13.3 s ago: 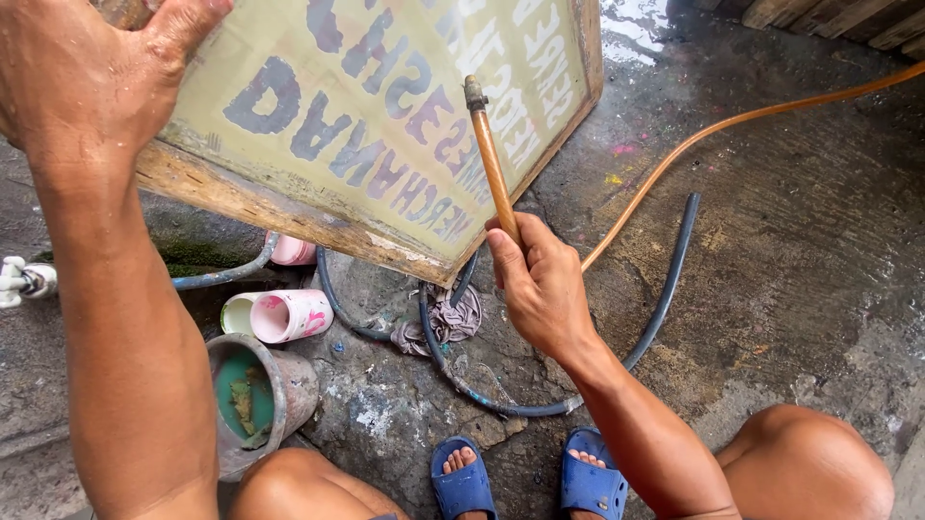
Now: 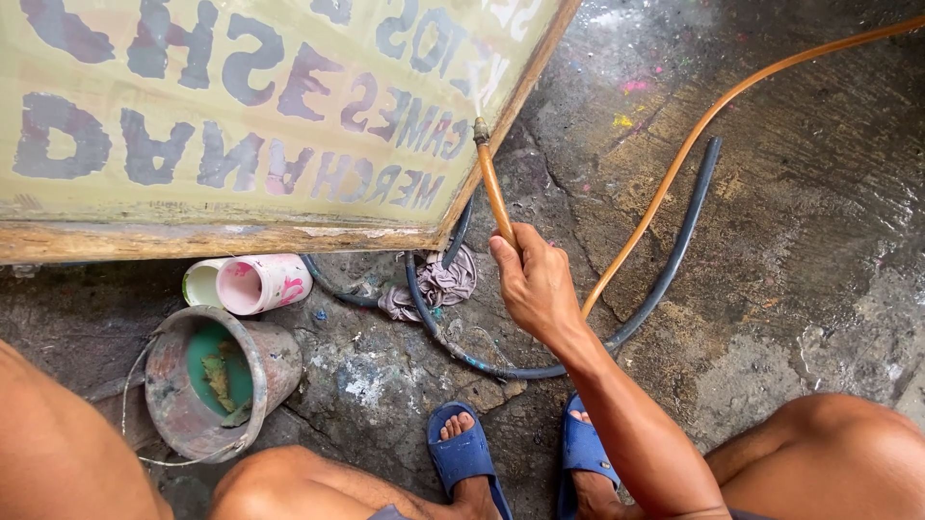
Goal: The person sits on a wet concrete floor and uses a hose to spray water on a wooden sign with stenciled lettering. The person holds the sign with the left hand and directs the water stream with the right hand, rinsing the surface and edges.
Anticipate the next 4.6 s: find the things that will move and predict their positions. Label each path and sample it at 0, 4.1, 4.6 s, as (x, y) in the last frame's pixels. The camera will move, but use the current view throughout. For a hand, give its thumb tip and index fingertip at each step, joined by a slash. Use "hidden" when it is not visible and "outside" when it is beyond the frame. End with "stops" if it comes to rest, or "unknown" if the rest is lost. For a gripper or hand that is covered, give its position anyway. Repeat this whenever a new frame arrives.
orange hose with metal nozzle: (499, 209) (509, 207) (469, 192)
right hand: (498, 242)/(494, 244) (506, 239)/(502, 244) (474, 252)/(462, 246)

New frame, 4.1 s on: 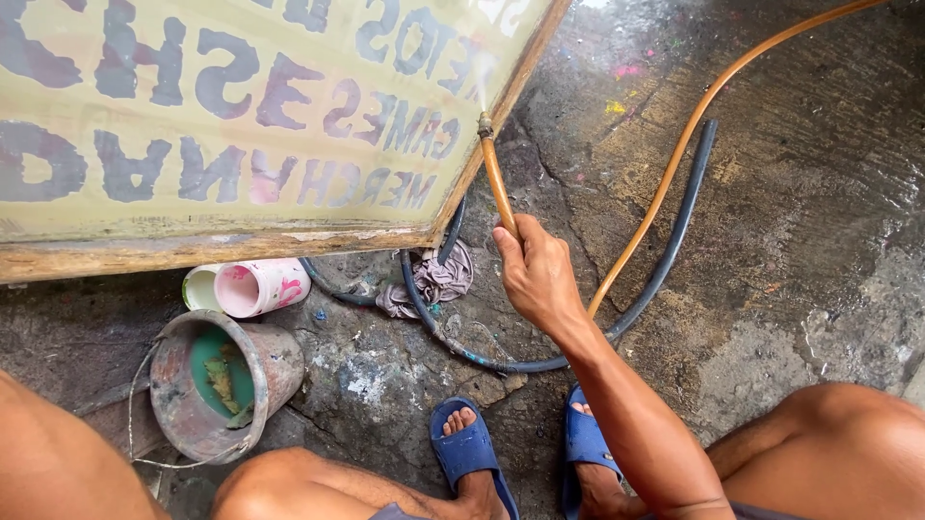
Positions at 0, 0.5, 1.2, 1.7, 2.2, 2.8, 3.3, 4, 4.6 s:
orange hose with metal nozzle: (502, 201) (457, 189) (449, 190) (416, 140) (413, 94) (434, 48) (447, 37) outside outside
right hand: (499, 233)/(496, 238) (463, 251)/(451, 245) (450, 265)/(434, 256) (412, 212)/(399, 202) (406, 168)/(396, 169) (424, 119)/(411, 119) (433, 111)/(421, 115) (413, 77)/(404, 90) (409, 53)/(398, 59)

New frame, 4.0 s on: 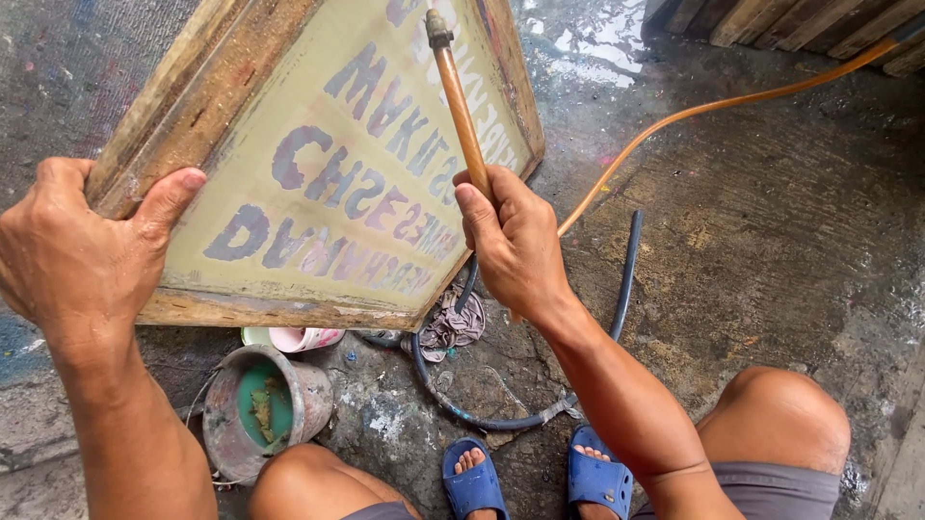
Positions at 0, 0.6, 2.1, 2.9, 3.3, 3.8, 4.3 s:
orange hose with metal nozzle: (471, 147) (470, 136) (455, 177) (457, 214) (466, 222) (472, 192) (481, 187)
left hand: (206, 170)/(95, 182) (208, 172)/(98, 186) (201, 175)/(90, 182) (193, 173)/(92, 188) (186, 171)/(95, 191) stops
right hand: (462, 189)/(455, 194) (461, 177)/(453, 178) (447, 215)/(441, 213) (452, 253)/(445, 248) (460, 260)/(453, 253) (465, 232)/(459, 229) (473, 224)/(467, 221)

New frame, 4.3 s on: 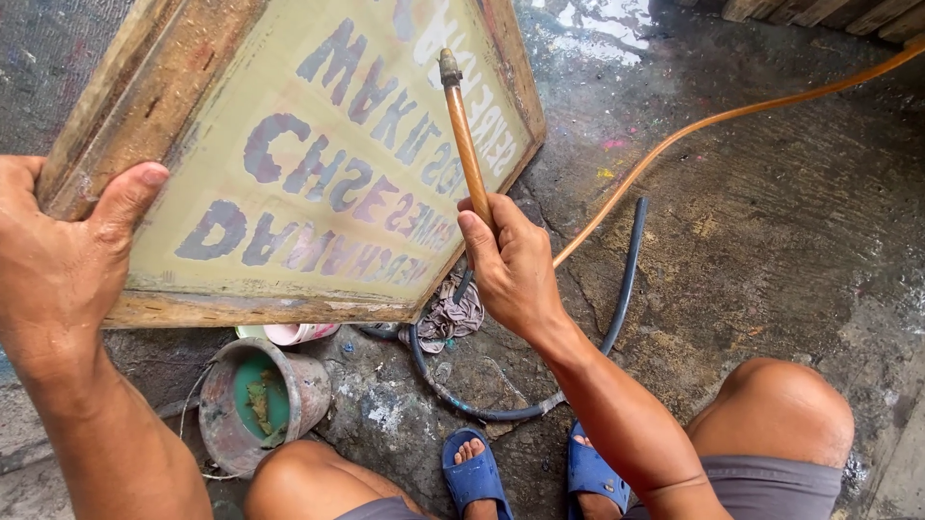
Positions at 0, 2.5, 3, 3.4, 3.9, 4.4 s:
orange hose with metal nozzle: (473, 176) (478, 185) (470, 215) (474, 222) (480, 211) (494, 195)
left hand: (154, 164)/(64, 179) (140, 166)/(70, 159) (128, 172)/(71, 249) unknown
right hand: (464, 217)/(458, 213) (473, 225)/(466, 222) (467, 252)/(460, 250) (470, 258)/(464, 255) (477, 248)/(472, 247) (488, 232)/(482, 233)

